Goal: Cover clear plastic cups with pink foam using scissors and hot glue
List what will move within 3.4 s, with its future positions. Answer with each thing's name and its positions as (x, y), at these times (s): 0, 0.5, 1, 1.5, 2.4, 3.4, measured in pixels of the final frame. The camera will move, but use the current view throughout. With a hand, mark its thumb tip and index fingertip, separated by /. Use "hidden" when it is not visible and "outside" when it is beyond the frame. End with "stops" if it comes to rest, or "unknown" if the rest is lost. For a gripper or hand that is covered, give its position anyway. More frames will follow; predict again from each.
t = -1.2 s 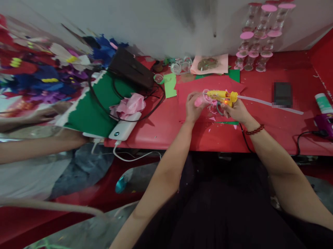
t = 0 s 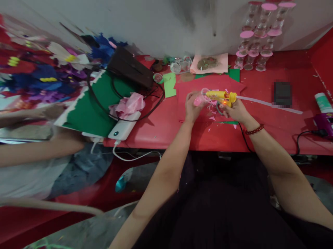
left hand: (208, 100)/(203, 94) (206, 99)/(201, 93) (205, 99)/(199, 92) (202, 98)/(196, 92) (204, 97)/(197, 92) (202, 97)/(195, 90)

